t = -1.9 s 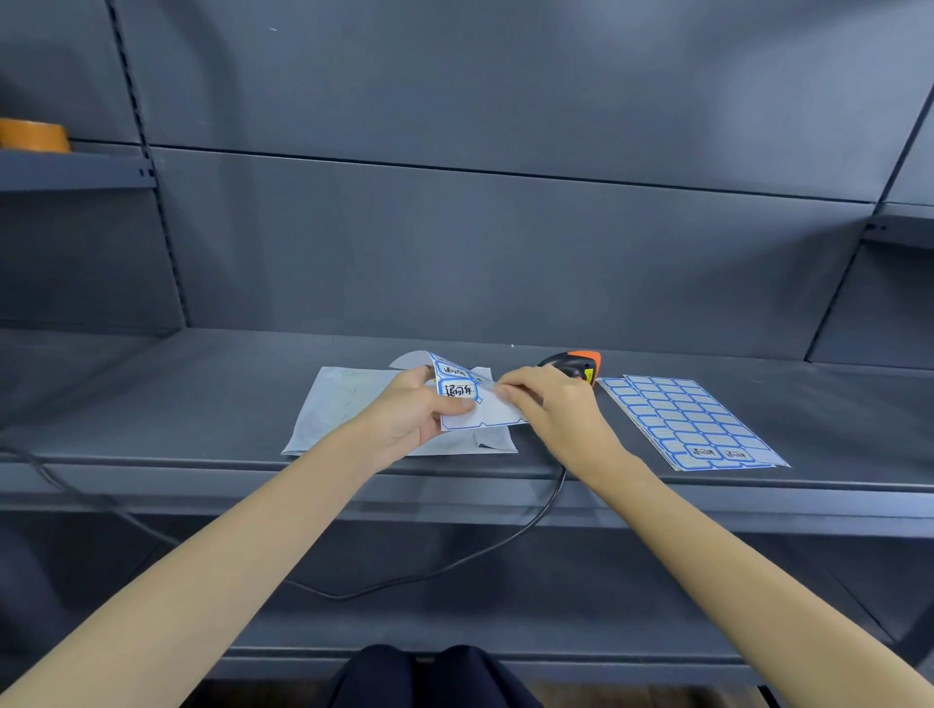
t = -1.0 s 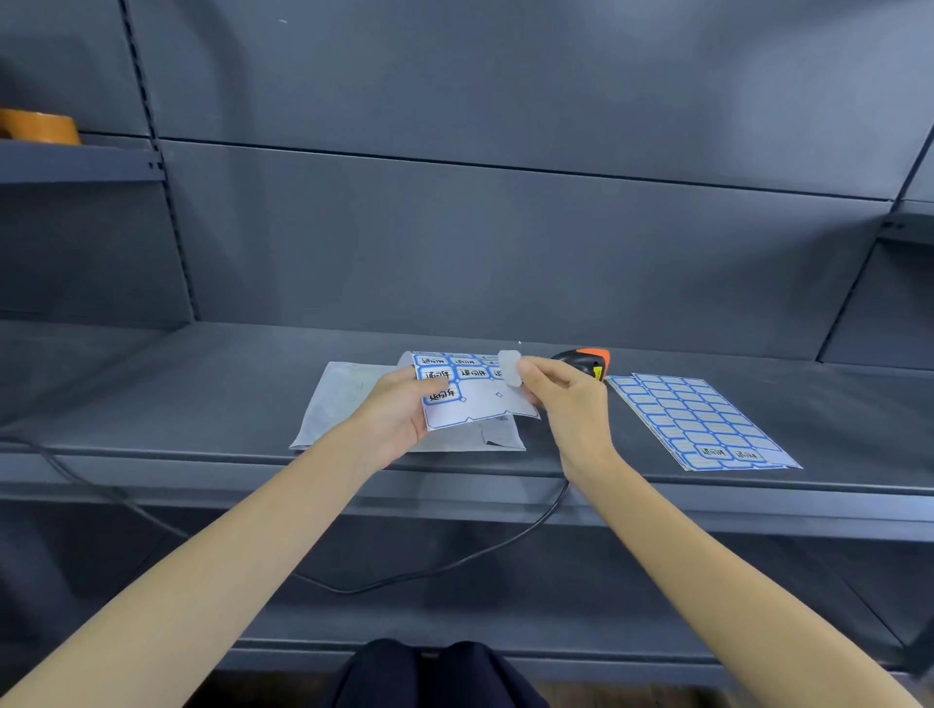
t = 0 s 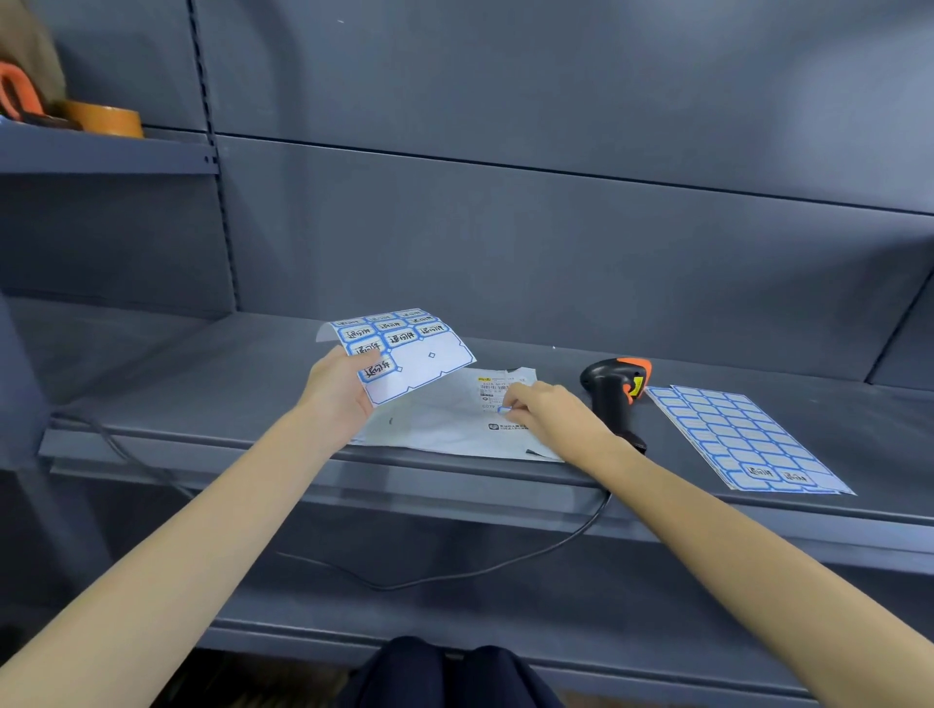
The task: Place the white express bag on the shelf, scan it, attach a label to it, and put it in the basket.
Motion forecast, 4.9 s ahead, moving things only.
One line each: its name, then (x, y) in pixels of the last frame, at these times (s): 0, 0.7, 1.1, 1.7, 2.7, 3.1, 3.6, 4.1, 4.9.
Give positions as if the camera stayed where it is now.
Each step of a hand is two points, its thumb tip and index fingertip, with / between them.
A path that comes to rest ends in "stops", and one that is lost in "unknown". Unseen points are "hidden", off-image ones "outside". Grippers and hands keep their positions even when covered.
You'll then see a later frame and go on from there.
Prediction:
white express bag: (445, 416) (445, 416) (445, 416) (455, 412) (520, 345) (692, 369) outside outside outside
sheet of handwritten blue labels: (401, 349) (469, 337) (603, 327) (751, 433) (767, 458) stops
blue-bordered label sticker: (505, 407) (515, 411) (515, 411) (513, 409) (590, 358) (775, 388) outside hidden hidden
blue-bordered label sticker: (378, 368) (438, 355) (564, 366) (722, 450) hidden hidden (713, 446) stops
left hand: (385, 357)/(386, 334) (447, 344)/(456, 315) (515, 350)/(498, 336) (395, 417)/(359, 402) (442, 354)/(435, 324) (601, 372)/(590, 347) (905, 584)/(890, 564) outside outside
right hand: (512, 410)/(508, 408) (565, 316)/(542, 345) (627, 315)/(625, 307) (772, 429)/(807, 425) (592, 345)/(580, 353) (760, 389)/(747, 370) outside outside outside

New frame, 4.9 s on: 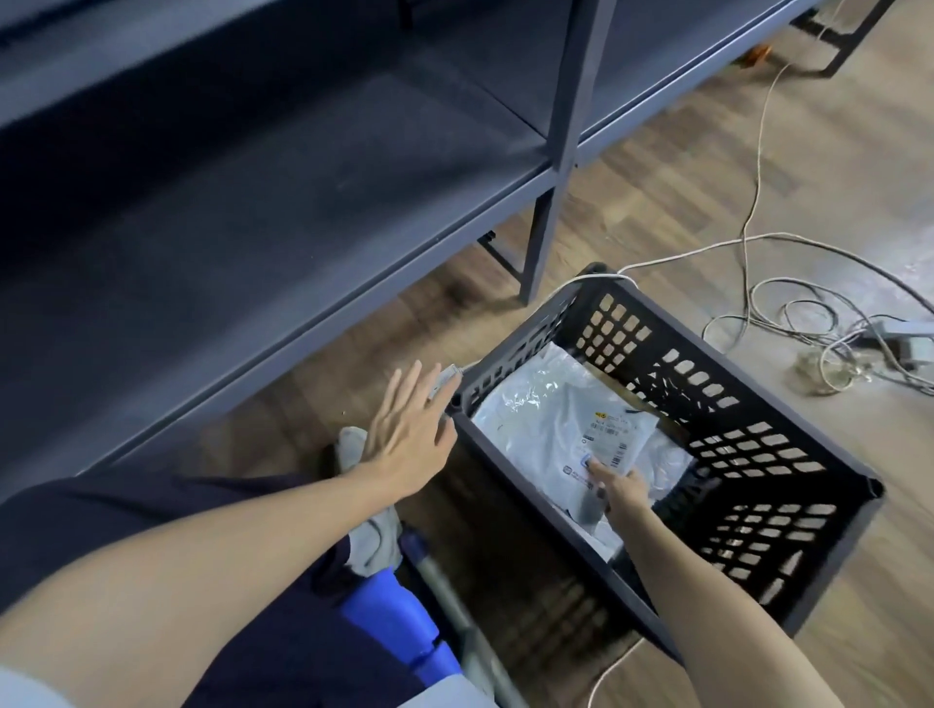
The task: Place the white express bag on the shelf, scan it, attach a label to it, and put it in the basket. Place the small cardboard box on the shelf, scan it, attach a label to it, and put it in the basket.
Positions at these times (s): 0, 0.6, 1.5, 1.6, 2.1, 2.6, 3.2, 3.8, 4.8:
left hand: (451, 414)/(455, 364) (419, 392)/(419, 336) outside outside outside outside outside outside unknown
right hand: (586, 464)/(595, 461) (602, 416)/(619, 417) outside outside outside outside outside outside unknown

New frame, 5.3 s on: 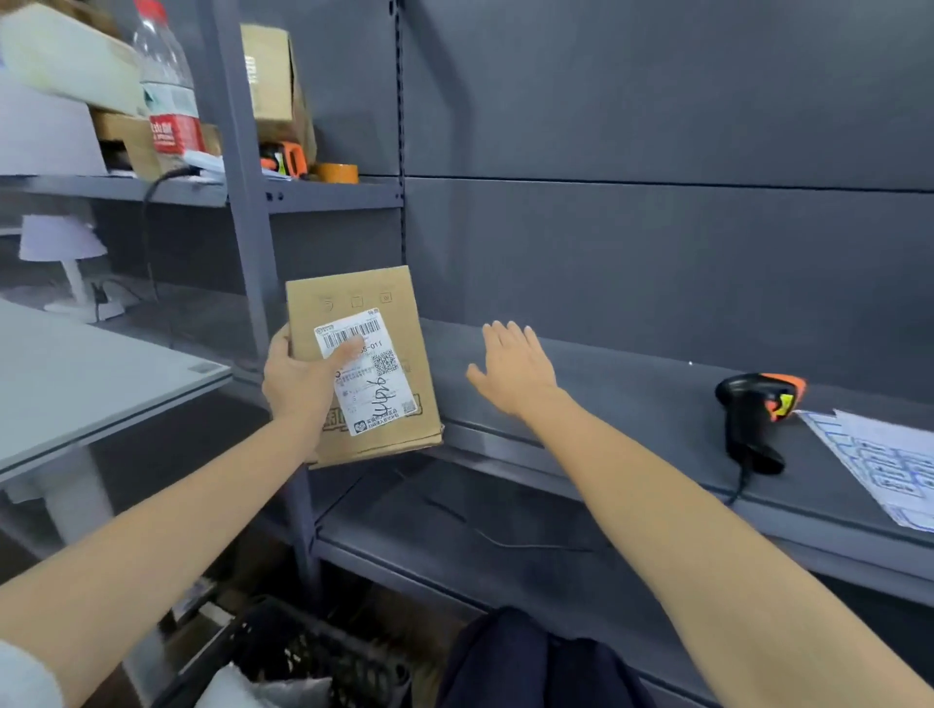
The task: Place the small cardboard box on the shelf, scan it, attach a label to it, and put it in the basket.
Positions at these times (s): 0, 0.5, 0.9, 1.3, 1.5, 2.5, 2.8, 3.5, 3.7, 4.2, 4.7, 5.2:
sheet of handwritten blue labels: (897, 464) (897, 464) (897, 464) (897, 464) (897, 464) (897, 464) (897, 464) (897, 464) (897, 464) (897, 464) (897, 464) outside
blue-bordered label sticker: (889, 481) (889, 481) (889, 481) (889, 481) (889, 481) (889, 481) (889, 481) (889, 481) (889, 481) (889, 481) (889, 481) outside
small cardboard box: (363, 365) (541, 336) (610, 342) (616, 339) (615, 339) (636, 337) (635, 337) (639, 335) (640, 335) (642, 343) (642, 377) (636, 385)
black and orange barcode scanner: (756, 413) (756, 413) (756, 413) (756, 413) (754, 402) (700, 384) (678, 374) (750, 345) (778, 364) (760, 374) (763, 363) (763, 363)
left hand: (359, 335)/(304, 324) (537, 314)/(480, 288) (608, 325)/(552, 294) (613, 332)/(548, 291) (604, 345)/(551, 310) (623, 355)/(576, 314) (624, 355)/(576, 318) (625, 354)/(576, 315) (624, 349)/(576, 316) (619, 347)/(582, 326) (617, 366)/(599, 370) (592, 354)/(576, 329)
right hand: (472, 361)/(489, 322) (629, 343)/(651, 329) (661, 322)/(648, 336) (723, 347)/(711, 359) (724, 390)/(774, 399) (671, 398)/(680, 400) (641, 396)/(657, 381) (716, 373)/(725, 381) (753, 372)/(765, 381) (725, 412)/(745, 427) outside outside

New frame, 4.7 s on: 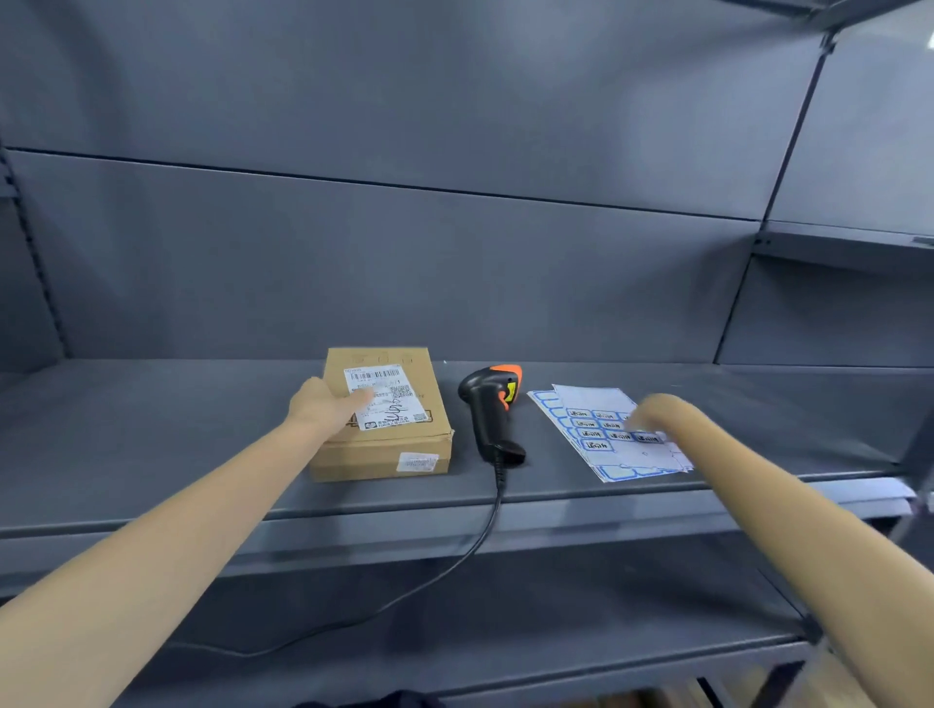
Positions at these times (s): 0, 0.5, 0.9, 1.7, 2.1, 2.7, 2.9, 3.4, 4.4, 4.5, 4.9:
sheet of handwritten blue labels: (616, 428) (635, 431) (589, 345) (396, 389) (409, 392) (406, 401) (408, 397) (401, 389) (281, 350) (279, 351) (298, 340)
blue-bordered label sticker: (595, 445) (621, 450) (568, 387) (397, 406) (410, 410) (410, 408) (411, 411) (415, 394) (397, 407) stops
small cardboard box: (384, 410) (371, 432) stops
left hand: (370, 387)/(353, 393) (337, 381)/(313, 354) (361, 343)/(348, 319) (382, 373)/(392, 375) (406, 391)/(420, 378) (395, 435)/(414, 377) (403, 392)/(419, 375) (381, 397)/(394, 369) (250, 375)/(252, 335) (249, 373)/(251, 335) (260, 365)/(263, 321)
right hand: (628, 429)/(647, 426) (666, 437)/(695, 453) (605, 349)/(610, 340) (400, 420)/(394, 401) (407, 413)/(397, 400) (414, 405)/(411, 407) (415, 411)/(409, 414) (423, 391)/(420, 392) (402, 391)/(402, 398) (400, 399)/(399, 406) (401, 331)/(403, 356)

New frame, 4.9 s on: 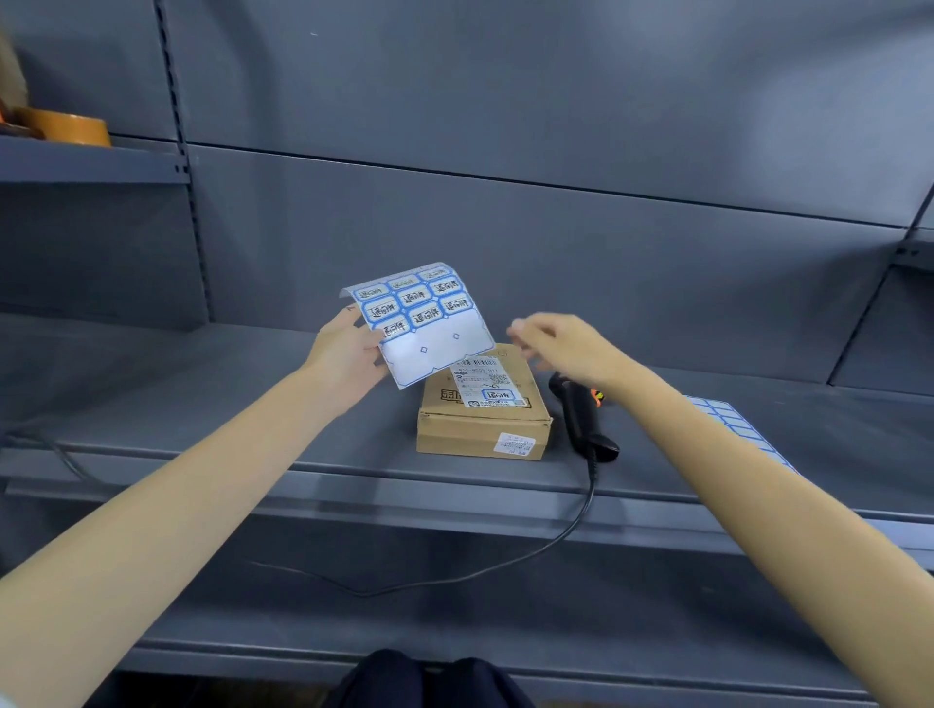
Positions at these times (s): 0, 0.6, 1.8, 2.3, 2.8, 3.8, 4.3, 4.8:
sheet of handwritten blue labels: (422, 320) (681, 333) (734, 445) stops
blue-bordered label sticker: (498, 394) (498, 394) (560, 373) (876, 463) outside hidden hidden hidden
small cardboard box: (483, 401) (489, 397) (557, 336) (848, 414) outside outside outside outside
left hand: (385, 340)/(388, 301) (463, 356)/(421, 345) (507, 350)/(488, 320) (765, 440)/(736, 384) outside/(925, 696) outside outside outside
right hand: (513, 319)/(510, 343) (706, 347)/(722, 341) (613, 302)/(579, 329) (901, 390)/(864, 396) outside outside outside outside

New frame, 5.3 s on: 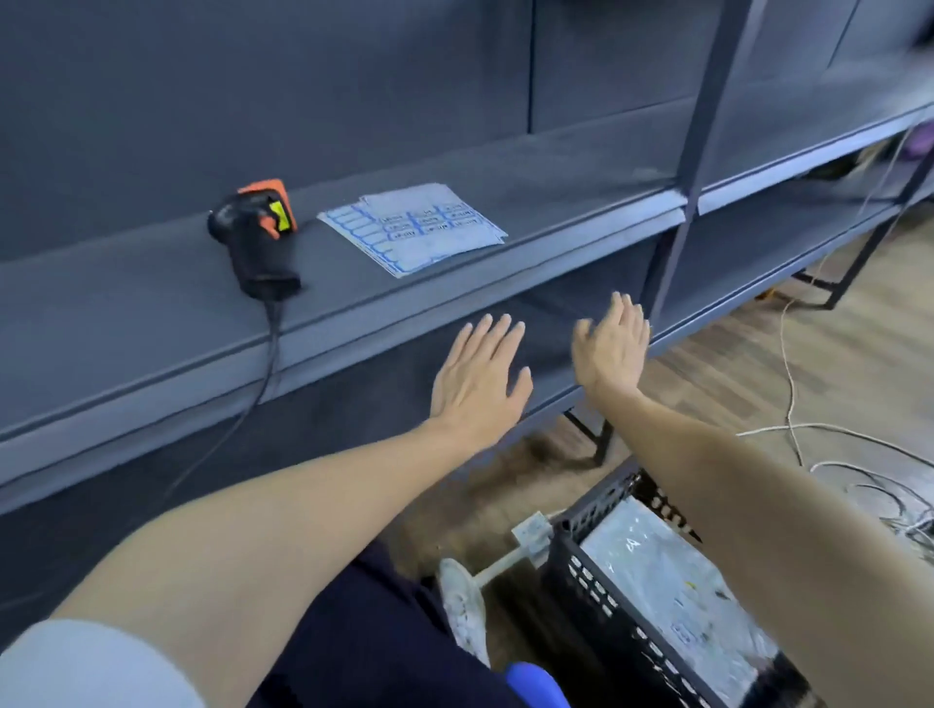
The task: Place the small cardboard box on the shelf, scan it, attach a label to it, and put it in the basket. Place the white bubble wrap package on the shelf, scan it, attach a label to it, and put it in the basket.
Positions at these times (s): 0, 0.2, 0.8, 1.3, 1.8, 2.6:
left hand: (524, 362)/(516, 311) (448, 269)/(439, 225) outside outside outside outside
right hand: (594, 321)/(622, 293) (559, 219)/(583, 195) outside/(22, 236) outside outside outside

